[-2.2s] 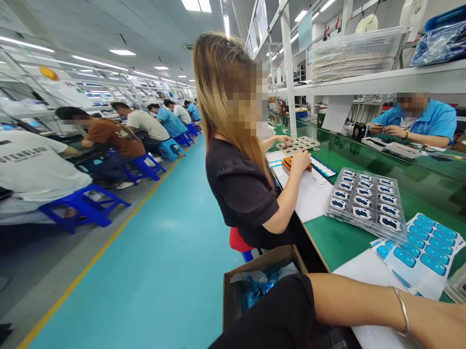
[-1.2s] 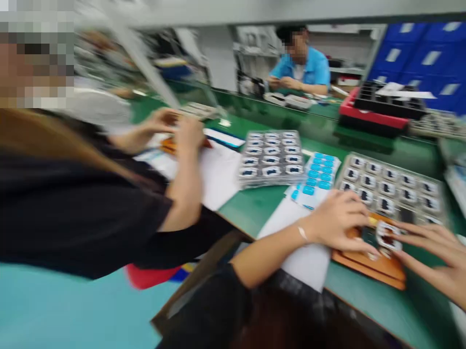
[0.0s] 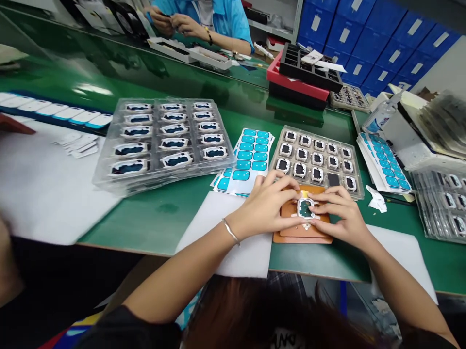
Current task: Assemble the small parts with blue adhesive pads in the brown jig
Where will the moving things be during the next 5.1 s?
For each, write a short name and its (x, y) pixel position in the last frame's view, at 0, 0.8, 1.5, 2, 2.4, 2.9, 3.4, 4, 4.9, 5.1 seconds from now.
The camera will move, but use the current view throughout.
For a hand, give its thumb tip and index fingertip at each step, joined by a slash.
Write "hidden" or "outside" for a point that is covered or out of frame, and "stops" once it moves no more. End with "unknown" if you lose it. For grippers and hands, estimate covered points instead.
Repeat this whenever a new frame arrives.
small white plastic frame: (306, 208) (327, 207) (322, 214) (317, 213) (317, 211) (316, 204) (335, 182) stops
blue adhesive pad: (306, 208) (328, 208) (321, 216) (318, 214) (319, 213) (317, 206) hidden hidden hidden hidden
left hand: (309, 224)/(301, 202) (314, 236)/(328, 200) (317, 229)/(321, 204) (317, 228)/(320, 205) (317, 222)/(321, 206) (310, 209)/(319, 197) (252, 184)/(242, 176) (254, 187)/(247, 175) (250, 188)/(248, 183) (241, 183)/(251, 181)
right hand: (311, 219)/(310, 214) (327, 226)/(332, 197) (326, 232)/(317, 203) (320, 227)/(317, 199) (326, 218)/(318, 201) (320, 216)/(318, 196) (342, 184)/(337, 177) (353, 181)/(350, 180) (345, 190)/(346, 182) (350, 190)/(349, 185)

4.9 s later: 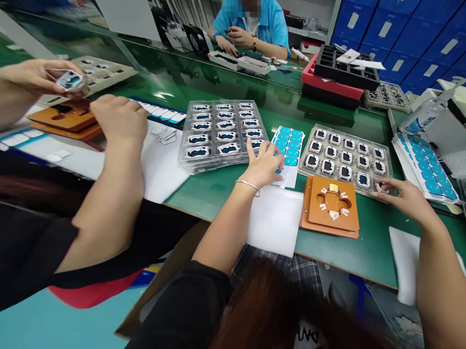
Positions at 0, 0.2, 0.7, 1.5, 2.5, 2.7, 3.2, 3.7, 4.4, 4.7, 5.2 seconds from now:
small white plastic frame: (381, 186) (380, 185) (364, 184) (357, 193) (341, 197) (338, 198) (335, 198) (337, 198) (376, 181) (380, 176) (380, 184)
blue adhesive pad: hidden hidden (325, 180) (335, 204) (336, 201) (335, 201) (333, 201) (337, 199) (373, 180) (377, 174) hidden
left hand: (280, 179)/(278, 173) (273, 173)/(281, 172) (319, 177)/(323, 180) (322, 198)/(331, 205) (334, 213)/(331, 187) (335, 215)/(332, 188) (335, 213)/(332, 190) (339, 216)/(342, 188) (312, 173)/(315, 167) (291, 169)/(287, 163) (295, 162)/(286, 160)
right hand: (372, 189)/(374, 182) (379, 189)/(378, 185) (366, 192)/(364, 180) (356, 206)/(355, 195) (344, 209)/(339, 201) (341, 209)/(337, 200) (340, 210)/(336, 201) (337, 209)/(339, 191) (386, 182)/(359, 181) (394, 176)/(366, 174) (386, 184)/(378, 180)

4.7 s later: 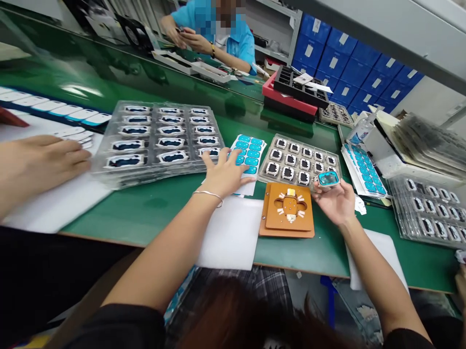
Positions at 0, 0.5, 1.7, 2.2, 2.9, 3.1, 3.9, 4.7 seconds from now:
small white plastic frame: (328, 179) (334, 187) stops
small white plastic frame: (332, 172) (332, 172) (332, 172) (345, 178) (314, 189) (305, 198) (305, 198) (295, 203)
blue adhesive pad: hidden hidden hidden hidden (293, 196) (292, 196) (293, 206) (291, 205)
left hand: (253, 178)/(249, 172) (256, 170)/(247, 169) (256, 171)/(247, 170) (249, 174)/(250, 171) (283, 198)/(289, 205) (286, 204)/(295, 206) (292, 221)/(291, 215) (294, 220)/(293, 195)
right hand: (340, 179)/(320, 178) (339, 187)/(333, 184) (339, 185)/(334, 175) (339, 183)/(343, 175) (321, 194)/(323, 179) (310, 202)/(308, 189) (311, 208)/(307, 201) (301, 213)/(299, 207)

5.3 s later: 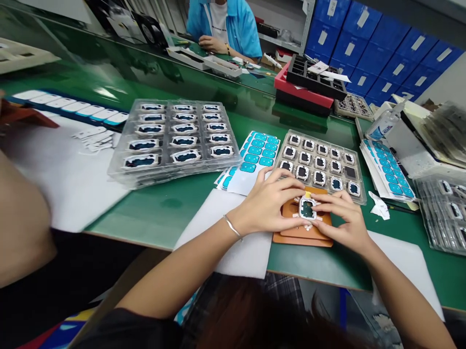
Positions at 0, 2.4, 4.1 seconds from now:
small white plastic frame: (308, 208) (351, 179) (352, 173)
blue adhesive pad: (307, 209) (350, 179) hidden
left hand: (310, 226)/(307, 199) (292, 180)/(292, 179) unknown
right hand: (314, 218)/(310, 212) (344, 191)/(355, 173) (344, 183)/(342, 180)

